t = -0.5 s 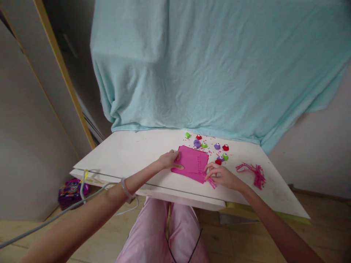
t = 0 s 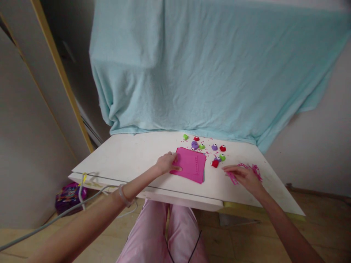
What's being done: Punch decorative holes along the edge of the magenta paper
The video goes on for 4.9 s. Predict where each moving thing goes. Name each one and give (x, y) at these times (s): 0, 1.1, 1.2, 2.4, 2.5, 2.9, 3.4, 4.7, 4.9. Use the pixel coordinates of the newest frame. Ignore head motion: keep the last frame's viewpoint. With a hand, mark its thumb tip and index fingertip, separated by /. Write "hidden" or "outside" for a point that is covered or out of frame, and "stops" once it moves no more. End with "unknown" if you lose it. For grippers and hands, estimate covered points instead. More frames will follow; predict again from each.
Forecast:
left hand: (181, 170)/(176, 162) (183, 170)/(186, 170) (181, 170)/(184, 170) (185, 168)/(183, 169) (185, 167)/(183, 169) (186, 168)/(183, 169) (184, 166)/(182, 168) (184, 167)/(182, 168) (184, 168)/(188, 165)
right hand: (231, 174)/(226, 172) (195, 176)/(193, 169) (192, 175)/(190, 173) (192, 169)/(193, 170) stops

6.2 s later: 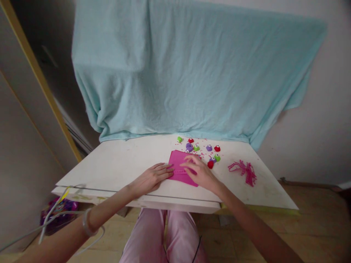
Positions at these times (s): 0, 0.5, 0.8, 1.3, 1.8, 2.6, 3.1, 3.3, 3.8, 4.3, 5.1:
left hand: (162, 180)/(176, 175) (165, 179)/(177, 174) (167, 179)/(178, 174) (176, 182)/(187, 175) (170, 181)/(179, 175) (163, 182)/(174, 175) (161, 182)/(172, 176) (160, 180)/(169, 174) (171, 167)/(175, 163) (170, 169)/(175, 166) (171, 172)/(175, 164)
right hand: (188, 170)/(181, 165) (192, 179)/(184, 175) (200, 180)/(193, 176) (200, 182)/(193, 177) (200, 182)/(193, 178) (194, 179)/(185, 176) (202, 181)/(194, 177) (201, 181)/(194, 180) (183, 172)/(179, 164) (175, 174)/(176, 171) (173, 173)/(172, 172)

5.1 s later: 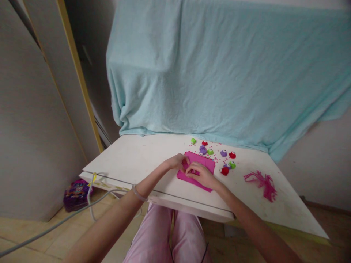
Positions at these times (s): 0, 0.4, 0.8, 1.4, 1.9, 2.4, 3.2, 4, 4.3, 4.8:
hole-punched magenta paper strip: hidden hidden hidden hidden (199, 181) (200, 177) (207, 181) (210, 189) (213, 185) (236, 183)
left hand: (185, 173)/(189, 166) (185, 173)/(189, 166) (185, 173)/(188, 166) (187, 177)/(188, 164) (186, 177)/(188, 165) (194, 177)/(188, 164) stops
right hand: (187, 175)/(187, 174) (188, 175)/(187, 175) (195, 181)/(193, 179) (193, 176)/(192, 176) (201, 182)/(199, 181) (200, 177)/(196, 176) (208, 181)/(203, 177) (209, 181)/(206, 181) (212, 183)/(210, 183) (241, 185)/(239, 185)

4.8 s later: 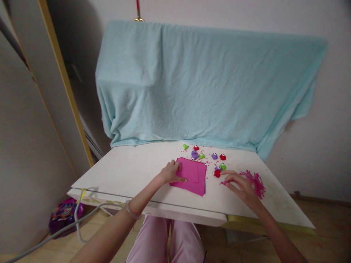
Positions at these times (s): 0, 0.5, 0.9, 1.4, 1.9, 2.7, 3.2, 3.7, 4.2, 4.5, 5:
magenta paper sheet: (187, 171) (190, 170) (191, 171) (191, 172) (192, 173) (192, 173) (213, 202) (220, 205) (216, 207) (216, 205) (215, 204)
hole-punched magenta paper strip: (224, 183) (258, 181) hidden hidden hidden hidden hidden hidden hidden hidden hidden
left hand: (186, 181)/(179, 170) (194, 183)/(196, 176) (195, 184)/(195, 183) (197, 184)/(195, 182) (195, 180)/(196, 178) (195, 175)/(197, 175) (208, 197)/(206, 198) (207, 202)/(206, 199) (204, 197)/(204, 195) (203, 197)/(201, 197) (199, 197)/(202, 195)
right hand: (228, 184)/(227, 185) (258, 182)/(261, 176) (228, 186)/(227, 176) (218, 194)/(216, 187) (216, 194)/(213, 192) (215, 196)/(212, 193) (214, 202)/(210, 197) (219, 205)/(216, 205) (215, 206)/(211, 204) (215, 205)/(214, 209) (214, 204)/(214, 210)

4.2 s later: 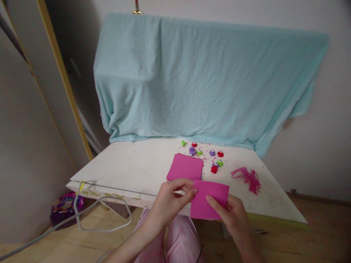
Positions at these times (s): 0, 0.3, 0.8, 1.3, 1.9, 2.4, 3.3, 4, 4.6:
magenta paper sheet: (210, 200) (210, 198) (209, 197) (209, 197) (209, 198) (218, 199) (223, 196) (212, 197) (210, 196)
left hand: (198, 190)/(198, 189) (197, 190)/(195, 190) (193, 190)/(197, 188) (192, 190)/(195, 192) (191, 190)/(195, 190) (185, 175)/(188, 174) (198, 181)/(203, 185) (189, 194)/(193, 196) (187, 194)/(192, 197)
right hand: (209, 199)/(206, 198) (209, 198)/(208, 202) (208, 197)/(209, 203) (209, 197)/(208, 203) (208, 198)/(207, 204) (217, 203)/(216, 206) (223, 196)/(221, 198) (211, 198)/(211, 203) (210, 196)/(209, 202)

